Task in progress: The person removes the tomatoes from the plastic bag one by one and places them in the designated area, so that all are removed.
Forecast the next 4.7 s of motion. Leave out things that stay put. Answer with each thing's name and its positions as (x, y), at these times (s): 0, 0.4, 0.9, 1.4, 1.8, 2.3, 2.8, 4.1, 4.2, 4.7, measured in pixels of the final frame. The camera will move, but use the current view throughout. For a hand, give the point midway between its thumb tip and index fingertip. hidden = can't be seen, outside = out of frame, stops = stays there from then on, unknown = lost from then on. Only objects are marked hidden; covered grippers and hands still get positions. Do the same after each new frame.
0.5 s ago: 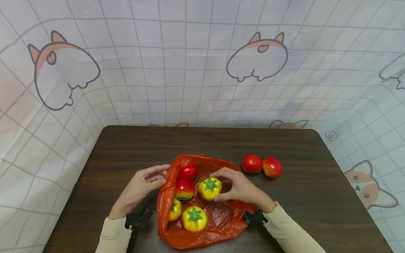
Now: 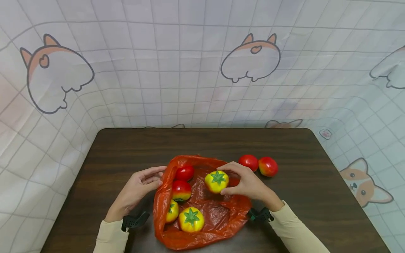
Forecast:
yellow-red tomato: (216, 181) (230, 173) (251, 163) (271, 156) (282, 160) (289, 163) stops
right hand: (218, 179) (231, 172) (251, 161) (271, 156) (281, 160) (288, 163) (289, 165) (295, 164) (295, 163) (277, 158)

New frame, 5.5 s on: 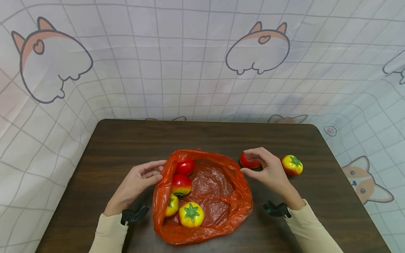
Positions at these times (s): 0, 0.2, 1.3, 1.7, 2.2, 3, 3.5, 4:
yellow-red tomato: (191, 214) (191, 214) (191, 214) (191, 214) (191, 214) (187, 217) (190, 212) (197, 204)
right hand: (241, 161) (232, 165) (204, 190) (200, 196) (195, 203) (190, 210) (194, 206) (201, 198)

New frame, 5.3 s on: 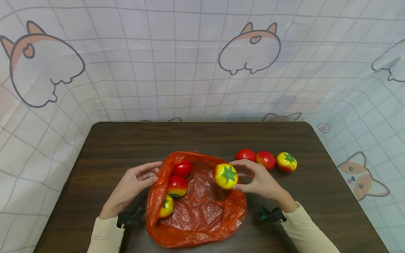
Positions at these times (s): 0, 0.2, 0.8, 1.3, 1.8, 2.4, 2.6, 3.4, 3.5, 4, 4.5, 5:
yellow-red tomato: (225, 176) (232, 175) (249, 170) (252, 172) (252, 174) (249, 176) stops
right hand: (230, 174) (235, 173) (251, 170) (255, 172) (254, 173) (253, 175) (255, 175) (251, 165) (247, 165) (227, 165) (206, 166) (191, 170)

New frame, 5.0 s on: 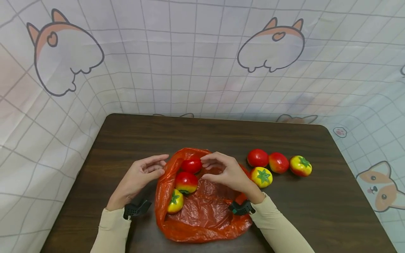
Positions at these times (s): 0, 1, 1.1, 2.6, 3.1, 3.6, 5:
yellow-red tomato: (186, 183) (186, 183) (186, 183) (186, 185) (186, 185) (188, 184) (219, 168)
right hand: (202, 167) (193, 175) (193, 176) (192, 179) (192, 180) (194, 179) (226, 165)

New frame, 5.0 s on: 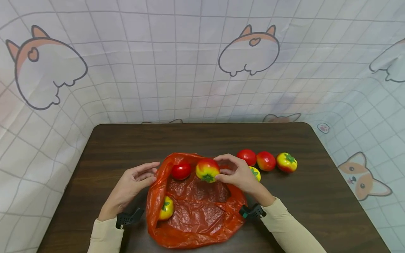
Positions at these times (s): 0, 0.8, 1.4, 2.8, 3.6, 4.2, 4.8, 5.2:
yellow-red tomato: (208, 170) (235, 162) (255, 160) (272, 172) (271, 178) stops
right hand: (213, 167) (241, 160) (261, 158) (276, 171) (274, 176) (282, 170) (260, 160) (234, 161)

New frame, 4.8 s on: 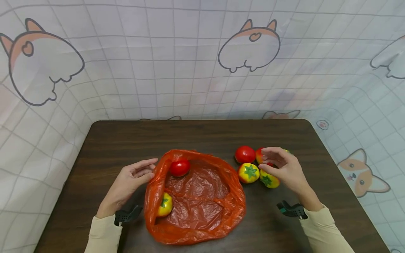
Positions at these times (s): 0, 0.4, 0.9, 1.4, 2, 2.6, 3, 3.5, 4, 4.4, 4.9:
yellow-red tomato: (165, 204) (165, 204) (165, 204) (165, 204) (165, 204) (164, 203) (165, 204) (172, 200) (181, 195) (190, 190) (206, 182)
right hand: (259, 158) (232, 158) (203, 164) (183, 175) (172, 188) (166, 198) (167, 199) (176, 196) (184, 192) (194, 187) (209, 179)

